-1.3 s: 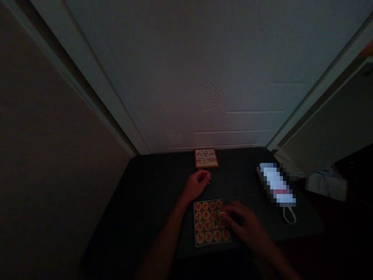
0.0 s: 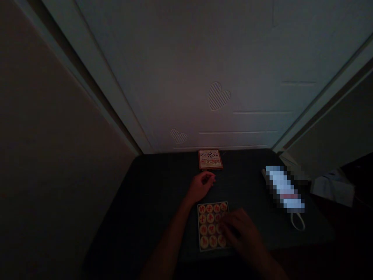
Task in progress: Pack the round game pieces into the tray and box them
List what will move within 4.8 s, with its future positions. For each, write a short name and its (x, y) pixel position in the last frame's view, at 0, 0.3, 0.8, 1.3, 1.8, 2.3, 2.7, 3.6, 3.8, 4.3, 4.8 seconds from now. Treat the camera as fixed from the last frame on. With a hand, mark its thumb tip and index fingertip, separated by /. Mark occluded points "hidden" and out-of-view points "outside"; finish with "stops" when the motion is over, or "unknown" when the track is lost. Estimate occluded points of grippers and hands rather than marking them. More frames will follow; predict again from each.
round wooden game piece: (220, 229) (220, 228) (220, 228) (220, 228) (220, 228) (220, 228) (221, 228) (217, 204) stops
square tray of round game pieces: (214, 226) (214, 226) (214, 226) (215, 225) (216, 225) (218, 226) (217, 225) (214, 201) stops
left hand: (215, 177)/(215, 179) (215, 177)/(214, 178) (207, 197)/(208, 190) (210, 257)/(202, 210) (210, 243)/(203, 208) (209, 217)/(213, 206) (209, 254)/(200, 213) (204, 219)/(201, 193) (204, 218)/(200, 193) (201, 219)/(196, 194) (201, 219)/(197, 197)
right hand: (224, 226)/(219, 223) (223, 224)/(220, 217) (227, 221)/(224, 213) (224, 223)/(222, 204) (222, 212)/(218, 201) (219, 206)/(214, 202) (231, 239)/(229, 212) (223, 216)/(224, 194) (223, 208)/(223, 190) (222, 204)/(221, 188) (223, 203)/(222, 188)

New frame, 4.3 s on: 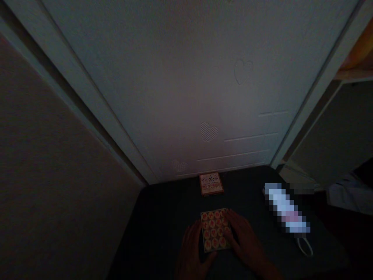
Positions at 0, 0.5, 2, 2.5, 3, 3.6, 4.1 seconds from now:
printed square box lid: (211, 184) (211, 184) (210, 183) (212, 188) (216, 212) (225, 235) (220, 228)
left hand: (209, 252)/(201, 224) (208, 251)/(202, 226) (201, 179)/(197, 176) (198, 185)/(199, 183) (198, 217)/(200, 208) (220, 256)/(217, 238) (221, 250)/(210, 222)
right hand: (227, 233)/(224, 215) (228, 232)/(225, 215) (231, 188)/(227, 183) (231, 184)/(222, 179) (234, 218)/(229, 208) (239, 246)/(235, 232) (232, 236)/(230, 224)

